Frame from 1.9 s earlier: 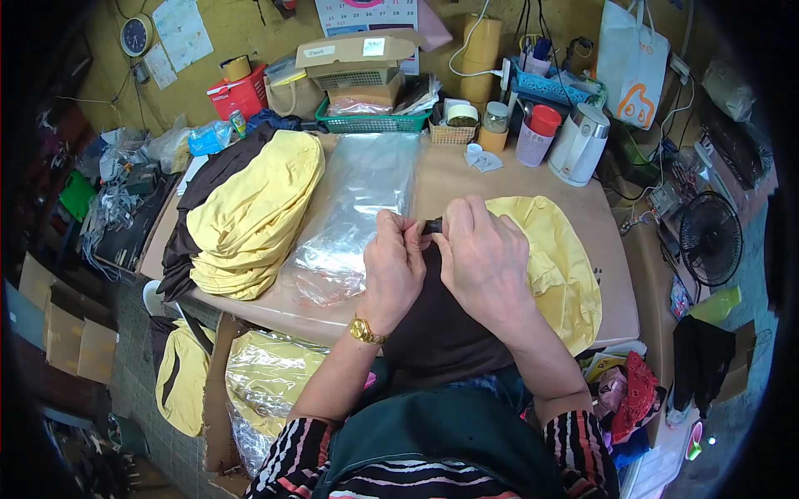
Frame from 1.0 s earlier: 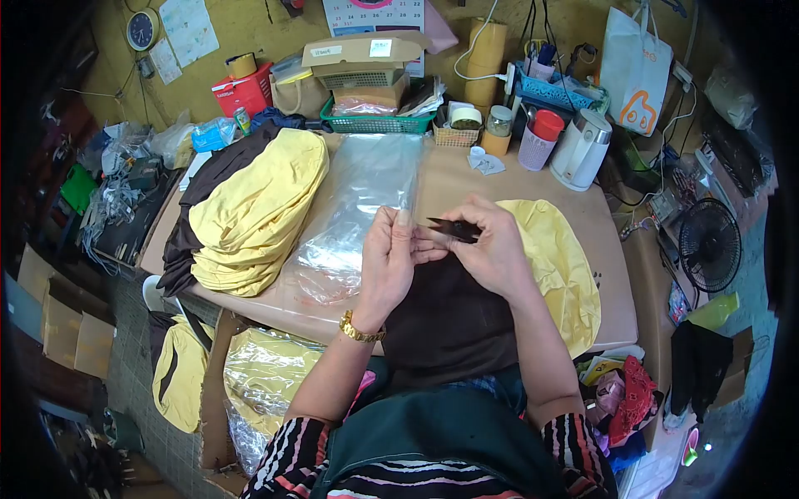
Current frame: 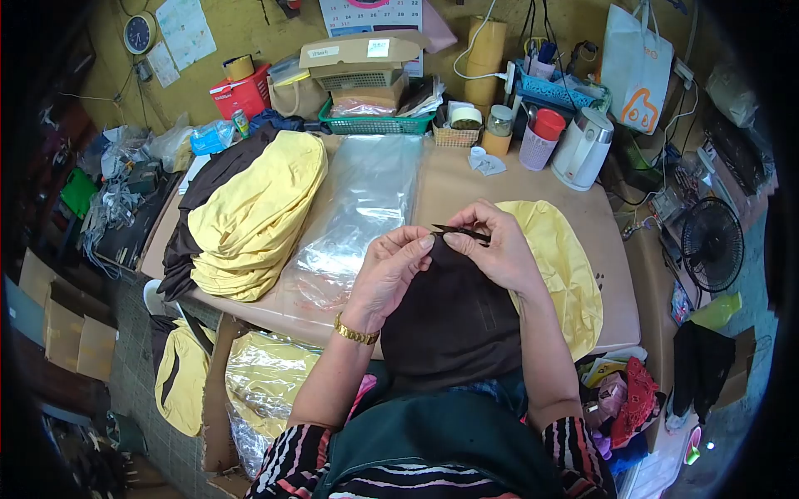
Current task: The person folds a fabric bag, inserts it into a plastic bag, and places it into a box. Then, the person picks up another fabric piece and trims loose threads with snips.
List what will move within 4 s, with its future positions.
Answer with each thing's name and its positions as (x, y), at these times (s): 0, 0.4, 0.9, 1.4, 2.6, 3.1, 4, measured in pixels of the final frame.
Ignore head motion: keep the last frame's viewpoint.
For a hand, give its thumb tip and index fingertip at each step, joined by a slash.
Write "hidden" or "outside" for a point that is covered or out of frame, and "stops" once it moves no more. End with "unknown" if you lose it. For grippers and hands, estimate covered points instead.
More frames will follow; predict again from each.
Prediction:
brown and yellow fabric bag: (484, 299) (486, 301) (486, 302) (483, 295) (465, 327) (474, 311) (484, 295)
black thread snips: (464, 232) (462, 234) (478, 230) (478, 222) (435, 229) (473, 235) (474, 225)
left hand: (422, 237)/(428, 234) (424, 239)/(431, 235) (432, 242)/(434, 241) (405, 211)/(403, 205) (401, 216)/(410, 229) (387, 214)/(404, 225) (446, 229)/(424, 216)
right hand: (447, 240)/(452, 229) (451, 243)/(453, 233) (451, 239)/(455, 231) (447, 227)/(459, 234) (445, 242)/(455, 240) (453, 233)/(471, 219) (467, 226)/(474, 214)

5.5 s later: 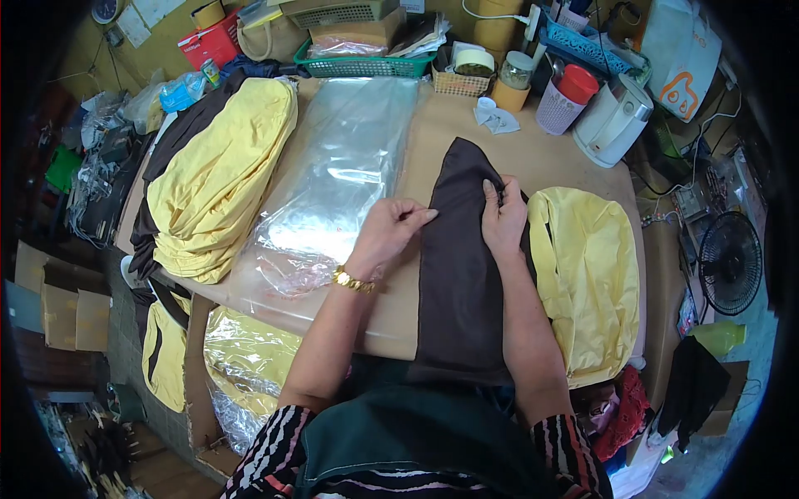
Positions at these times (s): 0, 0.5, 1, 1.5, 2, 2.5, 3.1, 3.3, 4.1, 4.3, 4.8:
brown and yellow fabric bag: (481, 274) (483, 273) (485, 270) (488, 275) (478, 288) (477, 289) (481, 278) (485, 284) (480, 291) (480, 293) (480, 277)
black thread snips: (499, 195) (499, 196) (500, 193) (502, 194) (445, 212) (445, 207) (482, 180) (464, 198) (441, 230) (438, 234) (475, 187)
left hand: (434, 215)/(427, 220) (428, 190)/(428, 197) (365, 185)/(371, 188) (416, 208)/(415, 206) (408, 202)/(414, 210) (411, 201)/(417, 210) (388, 243)/(383, 270) (380, 225)/(383, 251) (384, 217)/(385, 245) (386, 218)/(388, 245) (426, 216)/(407, 203)
right hand: (485, 183)/(494, 185) (487, 183)/(494, 186) (486, 182)/(495, 185) (488, 181)/(497, 184) (447, 221)/(452, 201) (449, 214)/(463, 207) (473, 186)/(488, 174) (453, 204)/(452, 191) (433, 238)/(443, 222) (432, 241)/(446, 221) (461, 192)/(480, 178)

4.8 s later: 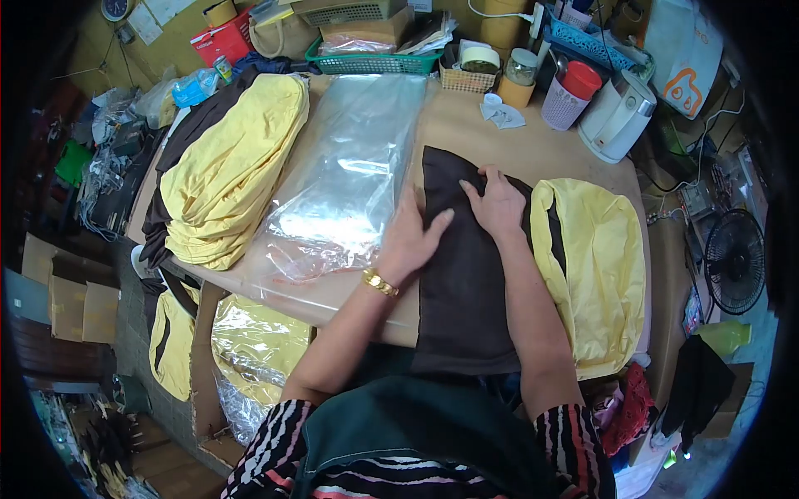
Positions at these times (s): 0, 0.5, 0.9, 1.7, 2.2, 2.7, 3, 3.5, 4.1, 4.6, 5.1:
brown and yellow fabric bag: (484, 266) (490, 259) (475, 269) (478, 266) (473, 281) (474, 285) (473, 274) (476, 265) (483, 267) (479, 280) (479, 280)
black thread snips: (481, 178) (482, 168) (467, 190) (464, 191) (440, 226) (442, 233) (454, 212) (469, 197) (467, 202) (448, 232) (454, 233)
left hand: (431, 204)/(414, 192) (398, 244)/(372, 204) (426, 232)/(414, 238) (413, 229)/(409, 247) (407, 225)/(407, 243) (407, 225)/(405, 243) (402, 222)/(402, 242) (431, 206)/(419, 206) (420, 242)/(417, 241) (414, 235)/(411, 237) (408, 224)/(407, 237)
right hand: (466, 184)/(485, 170) (470, 168)/(486, 159) (454, 187)/(468, 181) (448, 196)/(461, 180) (438, 233)/(448, 217) (438, 241)/(453, 222) (433, 225)/(451, 206) (463, 198)/(470, 190) (453, 211)/(459, 197) (442, 241)/(456, 220) (445, 245)/(459, 224)

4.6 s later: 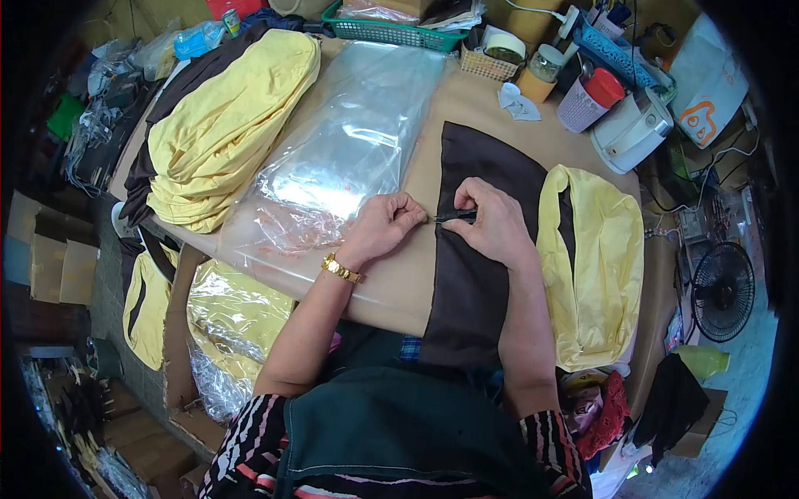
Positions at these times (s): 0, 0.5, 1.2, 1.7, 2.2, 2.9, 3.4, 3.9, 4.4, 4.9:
brown and yellow fabric bag: (484, 271) (484, 271) (487, 253) (489, 253) (489, 254) (484, 263) (489, 252) (485, 248) (494, 240) (479, 299)
black thread snips: (458, 216) (464, 218) (494, 183) (497, 183) (493, 184) (463, 192) (496, 167) (498, 168) (499, 152) (458, 224)
left hand: (420, 215)/(415, 216) (415, 202)/(412, 216) (429, 185)/(425, 199) (445, 182)/(444, 189) (447, 182)/(448, 189) (433, 180)/(442, 190) (449, 200)/(443, 215) (447, 198)/(425, 184) (426, 219)/(420, 235) (421, 217)/(418, 233)
right hand: (450, 225)/(468, 205) (453, 229)/(471, 209) (471, 174)/(485, 181) (474, 171)/(484, 180) (468, 175)/(481, 179) (465, 198)/(469, 188) (480, 174)/(502, 157) (484, 169)/(500, 161) (488, 153)/(506, 146) (460, 234)/(469, 217)

